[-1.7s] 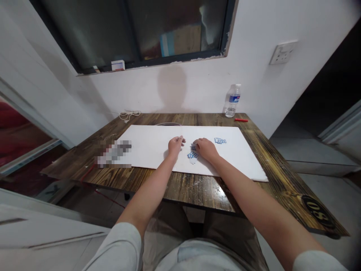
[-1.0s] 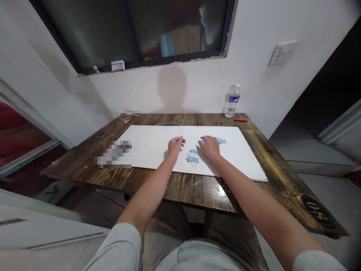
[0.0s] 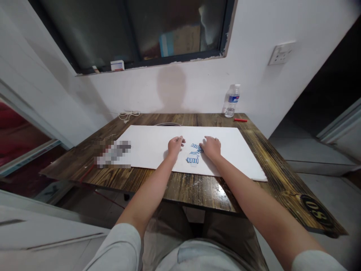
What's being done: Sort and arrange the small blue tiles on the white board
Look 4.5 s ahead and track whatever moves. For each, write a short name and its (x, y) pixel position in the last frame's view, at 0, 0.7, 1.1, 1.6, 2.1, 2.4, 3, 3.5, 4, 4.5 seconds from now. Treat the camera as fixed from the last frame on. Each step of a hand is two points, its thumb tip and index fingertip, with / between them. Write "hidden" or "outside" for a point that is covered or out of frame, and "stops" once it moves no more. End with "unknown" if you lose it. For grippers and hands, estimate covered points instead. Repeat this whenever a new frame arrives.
left hand: (182, 137)/(184, 141) (182, 137)/(184, 141) (182, 137)/(184, 141) (182, 137)/(184, 142) (182, 137)/(184, 141) (182, 137)/(184, 141) (182, 137)/(184, 141) (182, 137)/(184, 142) (183, 137)/(185, 142) (198, 148)/(197, 144)
right hand: (202, 142)/(203, 138) (198, 141)/(196, 141) (195, 145)/(200, 141) (203, 144)/(200, 145) (199, 139)/(197, 141) (198, 141)/(201, 145) (196, 143)/(201, 146) (190, 144)/(194, 146) (203, 135)/(197, 143) (208, 129)/(195, 132)

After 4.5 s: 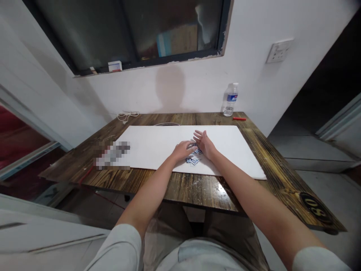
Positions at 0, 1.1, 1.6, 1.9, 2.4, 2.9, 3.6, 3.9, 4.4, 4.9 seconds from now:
bunch of small blue and white tiles: (194, 156) (193, 149) (197, 153) (197, 151) (195, 150) stops
left hand: (197, 148)/(196, 144) (194, 153)/(193, 142) (198, 157)/(202, 148) (194, 150)/(197, 145) (189, 148)/(187, 146) (194, 152)/(195, 145) (188, 143)/(189, 144) (188, 141)/(189, 138) (194, 154)/(193, 146) (190, 147)/(194, 147)
right hand: (206, 129)/(194, 131) (203, 131)/(196, 139) (204, 131)/(202, 143) (202, 131)/(202, 142) (203, 159)/(198, 149) (194, 150)/(195, 146) (194, 148)/(197, 148) (196, 141)/(200, 144) (195, 157)/(193, 146) (196, 146)/(194, 147)

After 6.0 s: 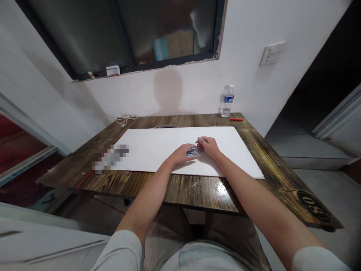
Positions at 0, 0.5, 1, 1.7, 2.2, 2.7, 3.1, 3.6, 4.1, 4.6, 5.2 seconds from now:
left hand: (196, 157)/(197, 147) (188, 151)/(192, 151) (196, 157)/(196, 150) (180, 145)/(185, 141) (188, 154)/(188, 149) (182, 143)/(185, 140) (186, 141)/(184, 136) (188, 153)/(187, 148) (181, 145)/(185, 144) (180, 143)/(181, 141) (190, 147)/(189, 145)
right hand: (198, 138)/(197, 144) (208, 130)/(204, 140) (206, 132)/(204, 144) (209, 131)/(206, 142) (207, 131)/(204, 142) (207, 132)/(204, 143) (206, 132)/(203, 143) (204, 133)/(203, 143) (204, 133)/(203, 143) (204, 133)/(202, 143) (194, 142)/(195, 150)

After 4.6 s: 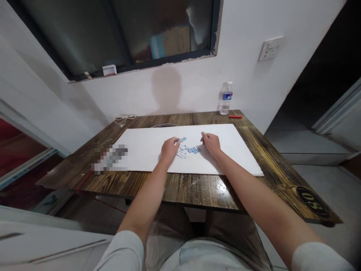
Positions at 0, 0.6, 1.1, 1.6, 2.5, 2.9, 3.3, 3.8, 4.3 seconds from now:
bunch of small blue and white tiles: (187, 149) (189, 149) (189, 147) (191, 146) (189, 146) (195, 150) (190, 149) (195, 152) (191, 149)
left hand: (179, 142)/(180, 140) (189, 146)/(188, 144) (192, 151)/(189, 141) (188, 149)/(191, 144) (193, 153)/(189, 140) (195, 155)/(199, 148) (180, 146)/(181, 141) (196, 158)/(200, 150) (179, 142)/(182, 137)
right hand: (202, 132)/(201, 142) (193, 141)/(194, 149) (200, 132)/(199, 142) (197, 137)/(197, 145) (197, 139)/(192, 142) (200, 135)/(196, 140) (203, 134)/(202, 143) stops

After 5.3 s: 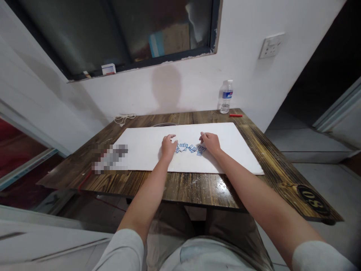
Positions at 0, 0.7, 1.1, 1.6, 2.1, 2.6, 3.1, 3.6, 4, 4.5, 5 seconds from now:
bunch of small blue and white tiles: (190, 148) (194, 149) (197, 149) (187, 143) (197, 149) (191, 146) (196, 147) (194, 145) (193, 150) (190, 148) (196, 153)
left hand: (176, 141)/(176, 136) (194, 152)/(195, 145) (199, 167)/(206, 154) (186, 147)/(182, 136) (196, 155)/(200, 151) (183, 144)/(183, 141) (196, 155)/(197, 149) (194, 153)/(193, 142) (194, 154)/(195, 151) (186, 145)/(184, 146) (190, 148)/(197, 146)
right hand: (202, 133)/(200, 141) (197, 137)/(196, 145) (208, 130)/(204, 138) (207, 130)/(203, 139) (205, 132)/(202, 139) (206, 133)/(204, 141) (207, 130)/(203, 136) (206, 131)/(202, 139) (204, 132)/(201, 139) stops

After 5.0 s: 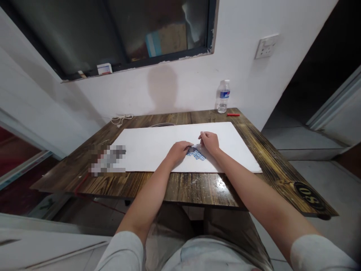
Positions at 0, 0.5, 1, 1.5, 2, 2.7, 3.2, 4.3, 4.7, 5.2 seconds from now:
bunch of small blue and white tiles: (195, 153) (193, 152) (202, 159) (201, 156) (194, 152) (193, 145) (189, 145) stops
left hand: (189, 148)/(195, 146) (181, 140)/(180, 136) (203, 168)/(207, 151) (204, 164)/(206, 149) (180, 144)/(179, 142) (192, 154)/(194, 148) (187, 145)/(186, 146) (188, 147)/(184, 141) (185, 146)/(182, 142) (190, 151)/(188, 146)
right hand: (201, 132)/(199, 140) (201, 132)/(199, 140) (201, 132)/(199, 139) (205, 130)/(202, 136) (203, 162)/(190, 147) (195, 143)/(194, 138) (193, 139)/(193, 144) (191, 143)/(190, 142) (193, 141)/(193, 142) (190, 145)/(187, 140)

